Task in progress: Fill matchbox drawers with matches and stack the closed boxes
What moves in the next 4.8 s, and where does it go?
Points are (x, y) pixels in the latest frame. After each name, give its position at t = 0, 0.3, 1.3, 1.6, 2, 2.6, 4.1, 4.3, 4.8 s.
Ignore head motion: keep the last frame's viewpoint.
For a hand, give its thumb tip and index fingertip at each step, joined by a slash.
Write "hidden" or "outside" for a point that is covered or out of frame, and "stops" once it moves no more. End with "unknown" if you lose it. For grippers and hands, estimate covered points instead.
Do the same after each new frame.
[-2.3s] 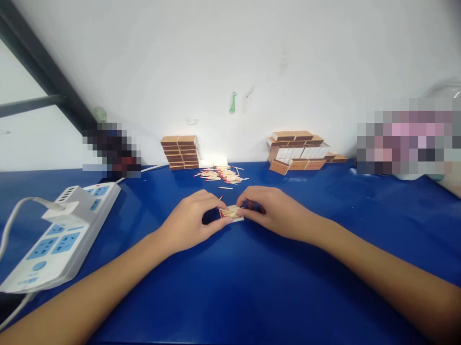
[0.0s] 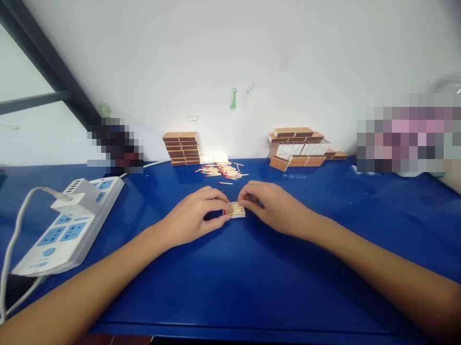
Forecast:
white matchbox drawer: (235, 210) (234, 211) (229, 207) (228, 202) (226, 202) stops
red-tipped match: hidden hidden (223, 177) (228, 189) hidden hidden (229, 183) stops
red-tipped match: (225, 183) (225, 183) (225, 183) (225, 183) (223, 184) (225, 195) hidden hidden hidden
left hand: (228, 216)/(236, 214) (229, 218)/(236, 211) (224, 216)/(217, 212) (223, 212)/(217, 205) (221, 210)/(218, 199) (219, 208)/(217, 191) (215, 210)/(221, 189) stops
right hand: (243, 201)/(241, 206) (241, 200)/(240, 206) (224, 180)/(221, 181) (228, 183)/(228, 188) (228, 184)/(228, 183) (224, 187)/(227, 191) (236, 177)/(238, 178) (234, 178)/(235, 178) (236, 178)/(238, 182)

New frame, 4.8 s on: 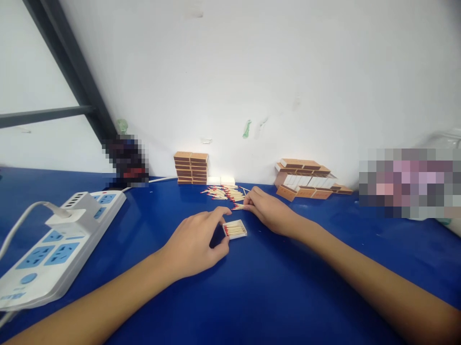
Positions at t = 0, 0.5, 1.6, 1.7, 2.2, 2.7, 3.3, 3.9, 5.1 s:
white matchbox drawer: (235, 229) (234, 227) (242, 235) stops
red-tipped match: (238, 208) (233, 225) hidden hidden hidden hidden hidden hidden hidden
left hand: (225, 239)/(234, 216) (225, 236)/(231, 207) (232, 244)/(242, 218) stops
right hand: (246, 204)/(247, 208) (242, 221)/(242, 224) (253, 227)/(248, 226) (254, 226)/(249, 226) (251, 229)/(248, 234) (251, 232)/(251, 236) stops

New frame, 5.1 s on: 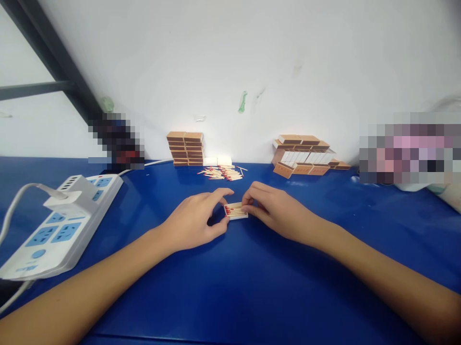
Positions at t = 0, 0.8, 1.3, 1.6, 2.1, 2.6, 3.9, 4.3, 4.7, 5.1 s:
white matchbox drawer: (236, 211) (232, 214) (232, 216) (231, 215) (235, 214) (235, 209) (236, 204) (231, 190) (231, 188) (233, 186)
orange matchbox sleeve: hidden hidden hidden hidden hidden hidden (337, 153) (315, 135) (251, 182) (252, 181)
left hand: (225, 219)/(237, 194) (228, 223)/(238, 198) (228, 224)/(239, 198) (225, 225)/(238, 198) (226, 223)/(239, 197) (226, 216)/(233, 210) (224, 213)/(232, 193) (222, 201)/(225, 182) stops
right hand: (246, 207)/(245, 209) (235, 217)/(240, 223) (238, 216)/(241, 222) (233, 223)/(241, 225) (241, 212)/(242, 216) (245, 205)/(242, 208) (336, 152)/(337, 159) (322, 134)/(320, 146) (254, 181)/(262, 190) (255, 182)/(262, 192)

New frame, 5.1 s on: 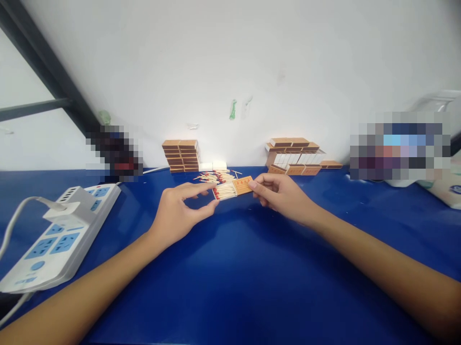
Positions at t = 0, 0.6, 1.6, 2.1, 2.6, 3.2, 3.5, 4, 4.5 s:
white matchbox drawer: (225, 191) (228, 195) (237, 200) (196, 146) (172, 135) (170, 141) (174, 139) stops
orange matchbox sleeve: (243, 185) (245, 190) (239, 199) (197, 146) (172, 135) (170, 141) (174, 139) stops
white matchbox drawer: (220, 166) (220, 166) (220, 166) hidden hidden hidden hidden (218, 164) (216, 205)
left hand: (215, 201)/(217, 184) (220, 205)/(220, 189) (225, 202)/(223, 191) (210, 188)/(209, 187) (211, 198)/(214, 196) (211, 200)/(215, 199) (213, 201)/(217, 199) (213, 202)/(217, 200) (218, 208)/(216, 198)
right hand: (247, 185)/(255, 195) (245, 188)/(254, 198) (234, 192)/(230, 191) (186, 149)/(191, 143) (167, 140)/(171, 129) (173, 141)/(170, 142) (177, 138)/(174, 140) (221, 166)/(222, 169) (224, 198)/(222, 200)

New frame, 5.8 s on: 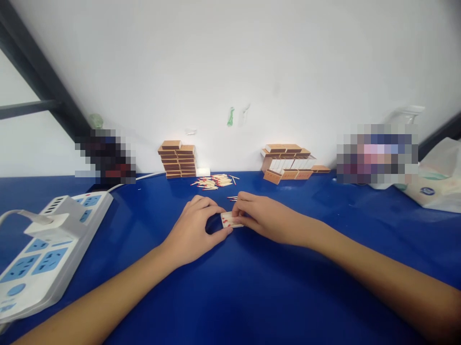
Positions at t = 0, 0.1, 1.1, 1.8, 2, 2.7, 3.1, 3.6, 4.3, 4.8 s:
red-tipped match: (233, 198) (233, 198) (233, 198) (235, 200) (236, 202) (232, 223) hidden hidden hidden hidden
red-tipped match: hidden hidden hidden hidden hidden (237, 204) (237, 205) (231, 225) hidden hidden
right hand: (235, 219)/(235, 223) (237, 219)/(236, 222) (239, 224)/(242, 229) (241, 200)/(240, 199) (241, 199)/(244, 202) (239, 215)/(240, 219) (241, 202)/(245, 205) (235, 217)/(238, 223) (237, 195)/(237, 197) (225, 186)/(227, 183)

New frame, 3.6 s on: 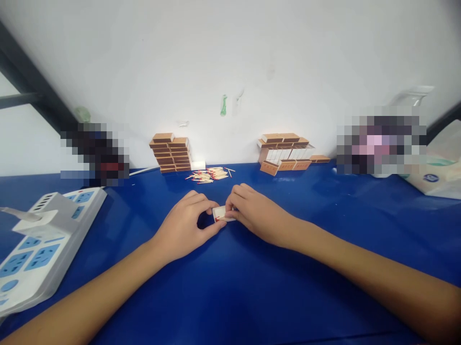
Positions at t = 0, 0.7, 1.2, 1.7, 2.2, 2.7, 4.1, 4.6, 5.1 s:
white matchbox drawer: (223, 214) (223, 215) (220, 212) (220, 210) (224, 216) (224, 215) (229, 224) stops
small bunch of matches: hidden (220, 175) (218, 173) (222, 173) (222, 212) (224, 214) (228, 224) (228, 225) hidden
left hand: (225, 221)/(221, 213) (223, 222)/(221, 213) (220, 219)/(219, 212) (220, 219)/(218, 211) (225, 222)/(220, 216) (224, 223)/(222, 212) (232, 234)/(229, 222) (230, 235)/(227, 225) (230, 234)/(223, 228)
right hand: (228, 210)/(231, 215) (230, 187)/(230, 190) (219, 179)/(221, 176) (229, 174)/(232, 175) (225, 212)/(230, 213) (238, 215)/(239, 214) (228, 224)/(234, 227) (226, 225)/(234, 228) (226, 228)/(226, 230)

